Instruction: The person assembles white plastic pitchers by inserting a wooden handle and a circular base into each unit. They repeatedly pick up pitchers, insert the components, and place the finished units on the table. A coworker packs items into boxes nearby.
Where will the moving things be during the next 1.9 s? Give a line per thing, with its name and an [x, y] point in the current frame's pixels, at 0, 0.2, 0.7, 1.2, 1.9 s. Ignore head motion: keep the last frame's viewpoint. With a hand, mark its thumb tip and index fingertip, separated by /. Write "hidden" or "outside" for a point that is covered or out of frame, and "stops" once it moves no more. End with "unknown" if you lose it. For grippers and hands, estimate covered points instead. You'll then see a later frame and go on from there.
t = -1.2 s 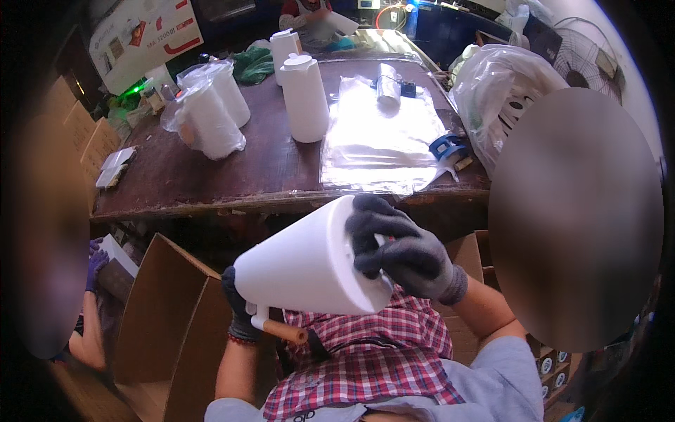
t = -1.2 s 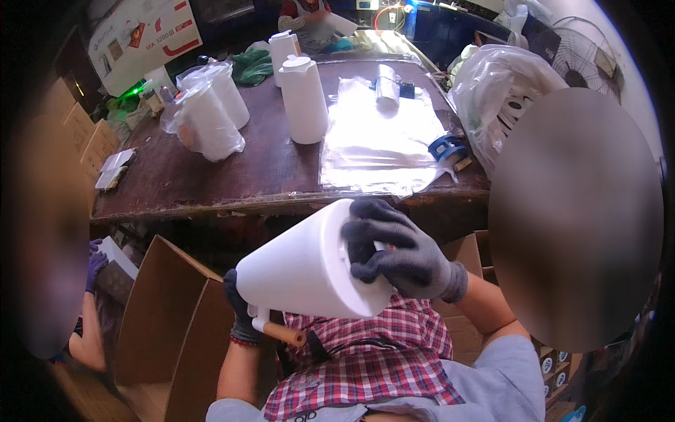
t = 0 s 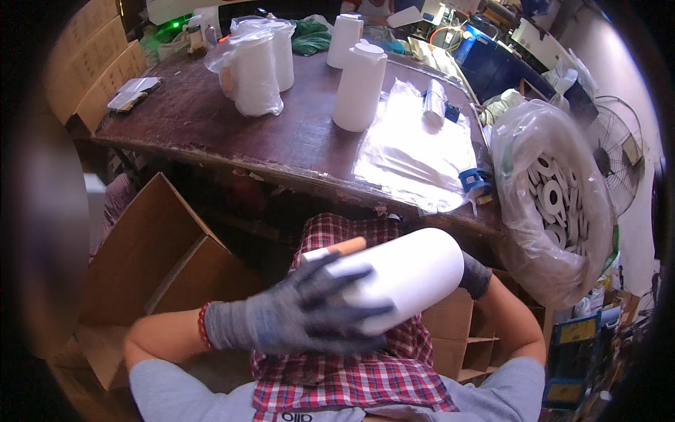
white pitcher with wooden handle: [388, 280] [394, 300] [353, 260] [353, 253] [352, 276]
clear plastic bag: hidden hidden hidden [408, 142] [356, 212]
left hand: [327, 337]/[375, 338] [334, 337]/[385, 359] [367, 211]/[370, 186] [355, 203]/[360, 202] [315, 245]/[316, 241]
right hand: [423, 265]/[412, 243] [409, 247]/[397, 230] [375, 186]/[370, 190] [401, 161]/[397, 158] [391, 238]/[389, 243]

